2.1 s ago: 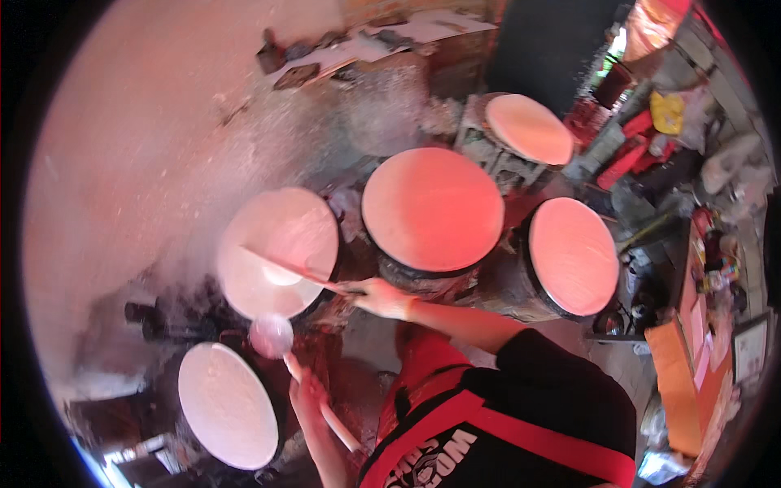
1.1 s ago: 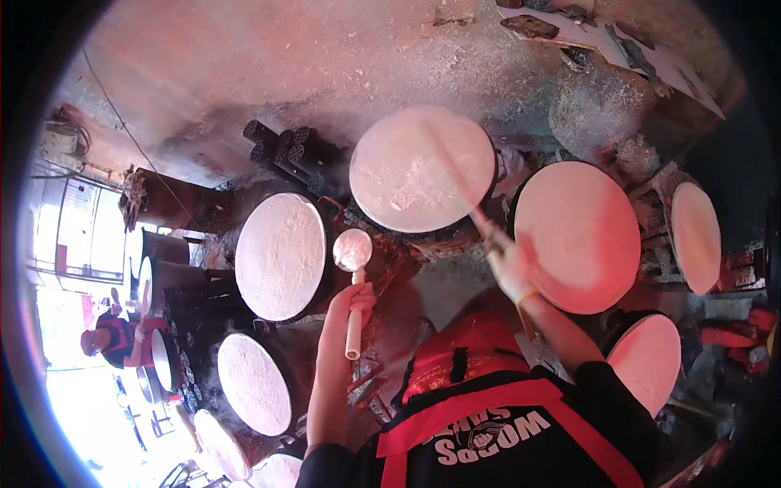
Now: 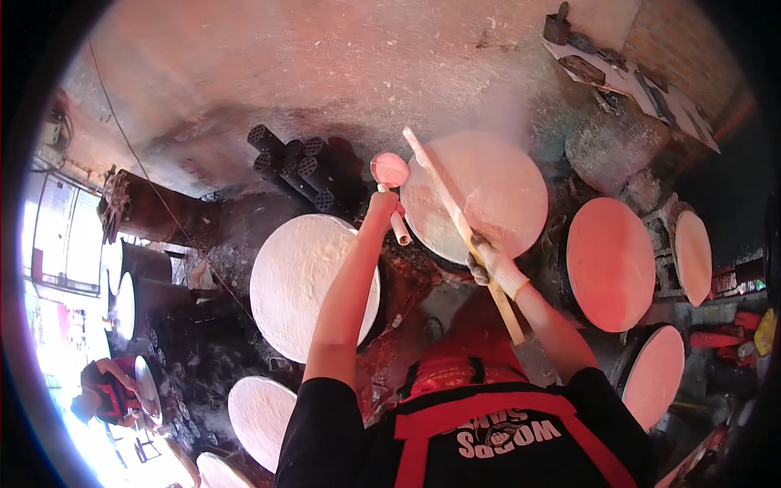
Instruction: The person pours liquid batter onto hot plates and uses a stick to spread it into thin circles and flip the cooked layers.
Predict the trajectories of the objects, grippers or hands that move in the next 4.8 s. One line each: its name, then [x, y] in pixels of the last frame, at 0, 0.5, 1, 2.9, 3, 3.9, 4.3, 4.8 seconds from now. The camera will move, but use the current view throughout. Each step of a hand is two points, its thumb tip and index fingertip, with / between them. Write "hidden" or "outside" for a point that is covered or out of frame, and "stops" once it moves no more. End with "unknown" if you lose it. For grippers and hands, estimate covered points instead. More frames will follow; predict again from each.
ladle with wooden handle: [389, 198] [381, 218] [346, 273] [642, 270] [641, 264] [569, 438] outside outside
long wooden spreading stick: [465, 232] [438, 246] [436, 254] [739, 318] [736, 315] [611, 319] [457, 487] outside
thin round pancake: [654, 376] [654, 376] [654, 376] [720, 260] [715, 254] [693, 261] stops
left hand: [397, 194]/[396, 198] [386, 209]/[386, 209] [345, 275]/[357, 272] [640, 275]/[642, 276] [641, 267]/[642, 269] [570, 438]/[578, 429] outside outside
right hand: [474, 238]/[468, 240] [449, 268]/[448, 251] [458, 280]/[454, 261] [740, 302]/[732, 305] [732, 302]/[723, 306] [597, 374]/[601, 369] [505, 480]/[496, 478] outside

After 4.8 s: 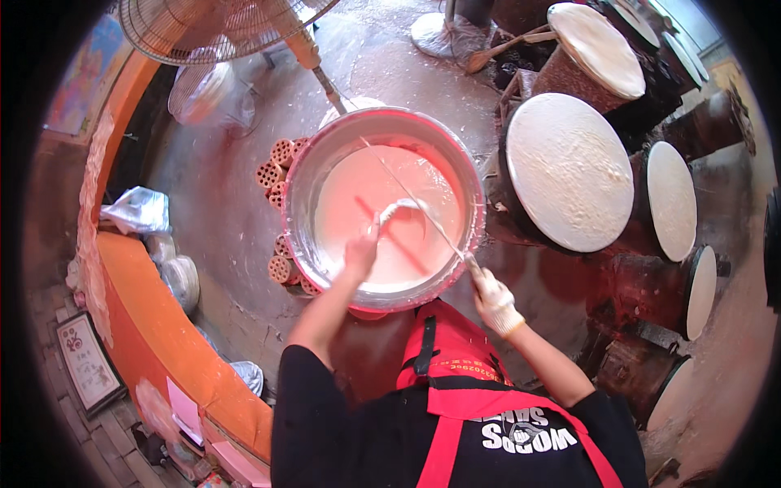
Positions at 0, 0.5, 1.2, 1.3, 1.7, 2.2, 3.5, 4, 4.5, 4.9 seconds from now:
ladle with wooden handle: [381, 221] [419, 224] [257, 184] [292, 202] [441, 428] outside [558, 486] [552, 420] [532, 406] [520, 417]
long wooden spreading stick: [442, 232] [465, 262] [416, 260] [432, 263] [487, 441] outside outside outside outside outside
left hand: [374, 238]/[375, 223] [417, 217]/[425, 223] [257, 164]/[265, 191] [295, 191]/[298, 217] [440, 433]/[433, 426] outside outside/[547, 485] [542, 427]/[540, 424] [522, 416]/[520, 410] [512, 429]/[512, 417]
right hand: [478, 287]/[473, 258] [493, 318]/[492, 283] [454, 323]/[462, 311] [446, 337]/[461, 318] [449, 459]/[454, 449] outside outside outside outside outside

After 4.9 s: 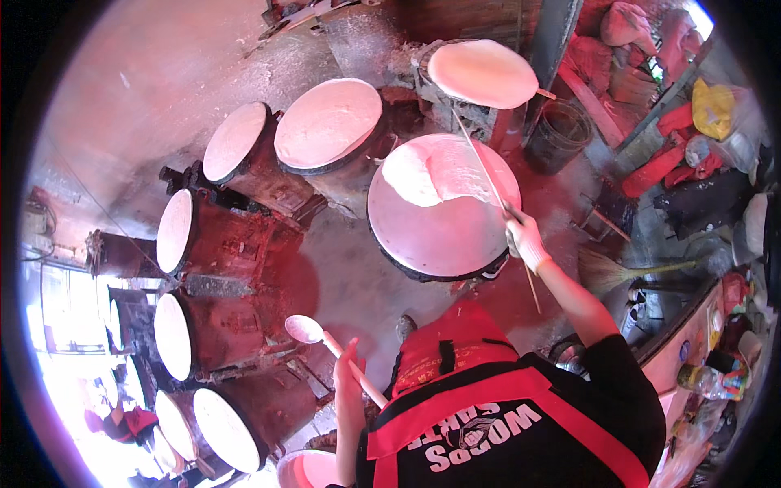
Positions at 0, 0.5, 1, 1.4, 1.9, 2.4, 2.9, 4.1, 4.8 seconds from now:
ladle with wooden handle: [338, 351] [347, 383] [350, 397] [335, 341] [292, 365] [297, 373] [321, 356] [383, 336] [400, 291]
long wooden spreading stick: [503, 207] [487, 197] [467, 221] [488, 258] [384, 249] [429, 280] [455, 285] [467, 257] [507, 282]
left hand: [352, 346]/[354, 340] [359, 378]/[363, 369] [366, 398]/[365, 393] [349, 353]/[355, 343] [307, 372]/[312, 366] [310, 377]/[313, 371] [339, 365]/[341, 354] [393, 343]/[395, 344] [408, 290]/[409, 294]
right hand: [505, 223]/[501, 207] [500, 211]/[490, 199] [501, 231]/[490, 228] [522, 285]/[512, 273] [385, 258]/[379, 256] [428, 291]/[432, 278] [460, 303]/[459, 288] [467, 272]/[468, 256] [509, 299]/[511, 284]

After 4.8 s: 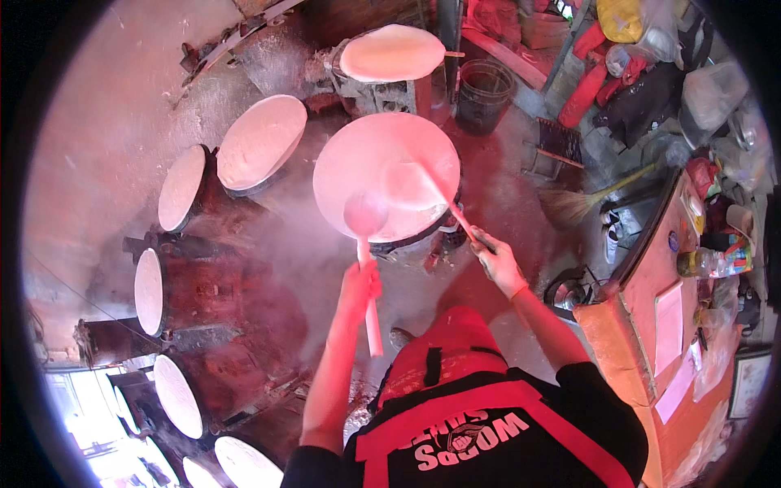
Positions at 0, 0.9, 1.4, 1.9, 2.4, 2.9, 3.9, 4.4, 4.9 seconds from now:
ladle with wooden handle: [366, 266] [306, 306] [258, 322] [203, 269] [182, 235] [175, 174] [263, 134] [231, 116] [192, 199]
long wooden spreading stick: [467, 228] [464, 246] [418, 256] [246, 185] [221, 117] [426, 20] [319, 130] [288, 161] [273, 162]
thin round pancake: [261, 143] [261, 143] [261, 143] [261, 143] [244, 128] [364, 17] [372, 52] stops
left hand: [373, 262]/[376, 267] [313, 302]/[310, 307] [259, 319]/[260, 321] [206, 268]/[211, 269] [182, 235]/[187, 234] [172, 176]/[177, 172] [260, 140]/[262, 137] [227, 121]/[228, 119] [196, 196]/[202, 198]
right hand: [476, 243]/[473, 229] [465, 261]/[468, 248] [423, 290]/[431, 272] [266, 191]/[270, 182] [245, 115]/[249, 117] [419, 11]/[417, 20] [314, 145]/[319, 141] [282, 174]/[293, 159] [268, 162]/[278, 152]

